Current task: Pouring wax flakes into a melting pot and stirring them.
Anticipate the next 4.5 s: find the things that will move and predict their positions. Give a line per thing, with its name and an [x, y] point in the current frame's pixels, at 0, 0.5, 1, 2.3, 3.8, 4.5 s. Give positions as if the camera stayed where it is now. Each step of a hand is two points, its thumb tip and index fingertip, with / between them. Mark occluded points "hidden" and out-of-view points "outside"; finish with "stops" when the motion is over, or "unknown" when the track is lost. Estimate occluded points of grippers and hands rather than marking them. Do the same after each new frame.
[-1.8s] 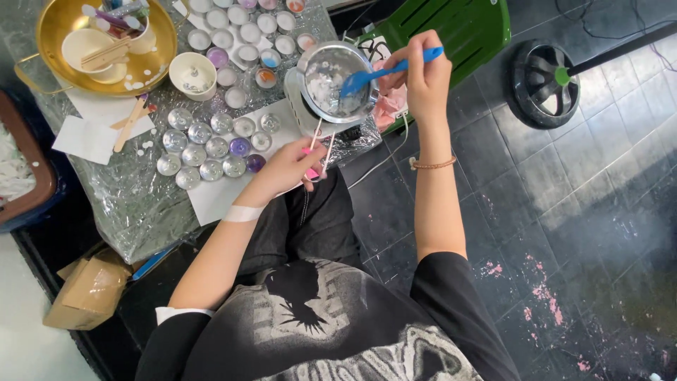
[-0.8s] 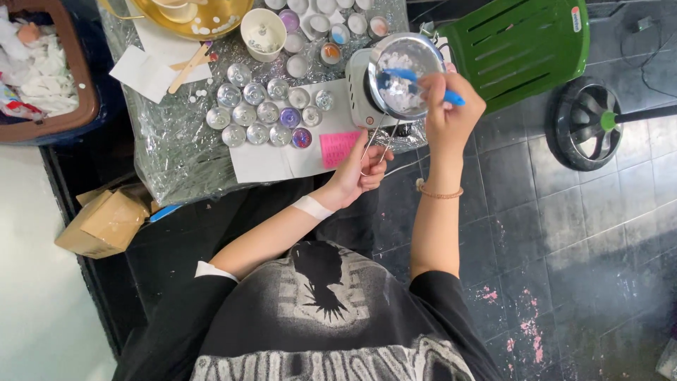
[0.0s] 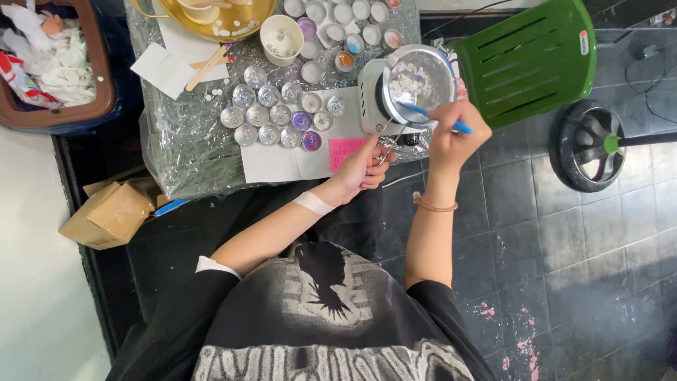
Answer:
blue silicone spatula: [434, 116] [451, 125] [446, 112] [460, 109] [435, 123] [435, 123]
right hand: [460, 96]/[441, 110] [466, 112]/[448, 122] [490, 108]/[470, 113] [505, 97]/[479, 111] [407, 148]/[412, 152] [413, 149]/[408, 155]

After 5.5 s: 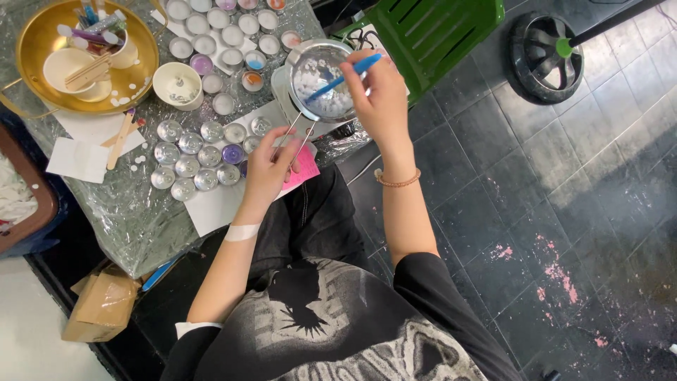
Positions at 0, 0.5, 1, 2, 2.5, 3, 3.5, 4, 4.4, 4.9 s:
blue silicone spatula: [342, 79] [356, 59] [368, 104] [341, 82] [351, 64] [367, 73] [382, 81] [357, 72] [353, 76] [363, 75]
left hand: [296, 143]/[296, 133] [316, 144]/[326, 161] [317, 148]/[322, 163] [319, 154]/[322, 171] stops
right hand: [350, 62]/[353, 61] [365, 53]/[360, 50] [369, 85]/[365, 99] [368, 49]/[351, 77] [360, 34]/[349, 57] [360, 52]/[358, 61] [370, 57]/[368, 75] [354, 40]/[347, 66] [359, 40]/[353, 64] [360, 47]/[356, 71]

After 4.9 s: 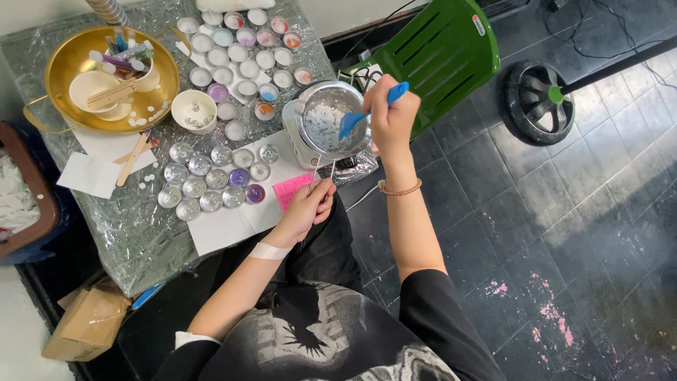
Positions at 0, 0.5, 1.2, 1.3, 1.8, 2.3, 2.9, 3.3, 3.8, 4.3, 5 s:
blue silicone spatula: [371, 110] [367, 108] [364, 91] [352, 104] [368, 110] [371, 116] [373, 110] [360, 116] [376, 112] [375, 117] [367, 112]
left hand: [327, 180]/[331, 196] [327, 178]/[329, 194] [327, 178]/[330, 193] [327, 177]/[330, 194] [320, 175]/[331, 188] [318, 172]/[330, 189] [319, 173]/[333, 189] [320, 174]/[335, 190] [319, 171]/[330, 192] [312, 167]/[329, 192] [310, 166]/[328, 191]
right hand: [371, 86]/[366, 106] [364, 84]/[361, 103] [368, 72]/[364, 87] [363, 74]/[360, 90] [361, 80]/[370, 103] [372, 88]/[378, 110] [378, 98]/[376, 112] [373, 102]/[366, 113] [381, 98]/[379, 102] [377, 105]/[375, 111] [367, 101]/[367, 106]

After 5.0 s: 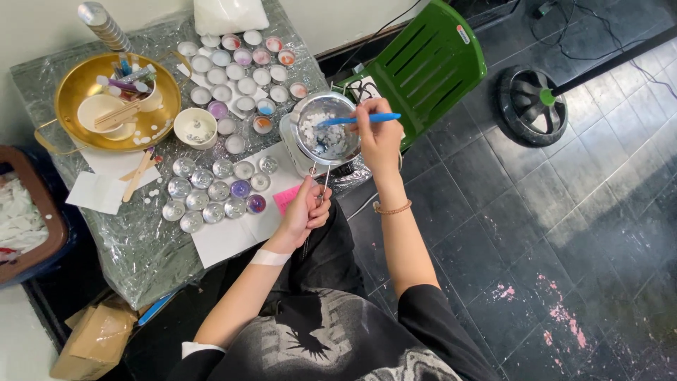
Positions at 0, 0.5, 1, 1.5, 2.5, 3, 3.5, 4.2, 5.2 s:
blue silicone spatula: [358, 121] [369, 117] [370, 120] [355, 129] [353, 129] [352, 146] [375, 145] [375, 133] [349, 130]
right hand: [356, 110]/[357, 115] [367, 103]/[362, 112] [368, 105]/[364, 115] [360, 103]/[361, 116] [357, 116]/[356, 124] [359, 150]/[357, 149] [388, 135]/[378, 143] [384, 123]/[372, 132] [363, 120]/[350, 129]

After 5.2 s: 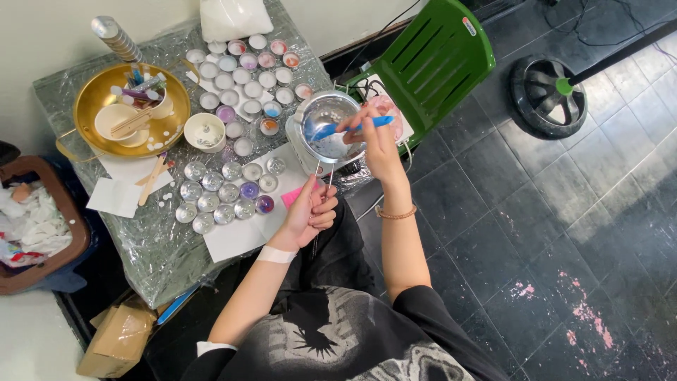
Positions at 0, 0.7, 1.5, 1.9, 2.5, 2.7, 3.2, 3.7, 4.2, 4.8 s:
blue silicone spatula: [353, 127] [366, 127] [372, 140] [353, 122] [379, 150] [376, 146] [350, 140] [352, 130] stops
right hand: [367, 117]/[355, 126] [367, 116]/[361, 124] [376, 115]/[373, 132] [353, 103]/[360, 120] [376, 131]/[384, 144] [374, 131]/[386, 143] [362, 144]/[361, 136] [363, 117]/[363, 121] [372, 105]/[368, 110] [372, 105]/[369, 109]

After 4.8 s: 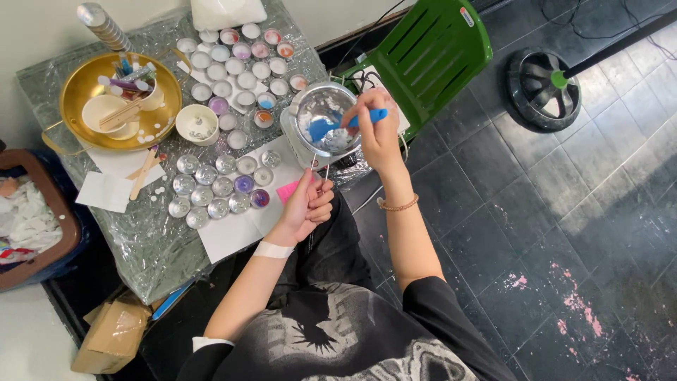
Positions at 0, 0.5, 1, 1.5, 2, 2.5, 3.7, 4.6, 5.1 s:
blue silicone spatula: [347, 123] [379, 109] [377, 113] [347, 126] [355, 122] [366, 100] [369, 130] [344, 97] [363, 99]
right hand: [373, 96]/[370, 100] [387, 89]/[382, 95] [376, 111]/[378, 107] [363, 104]/[355, 111] [372, 96]/[363, 109] [366, 91]/[363, 98] [370, 106]/[366, 123] [338, 70]/[344, 89] [366, 58]/[372, 84]

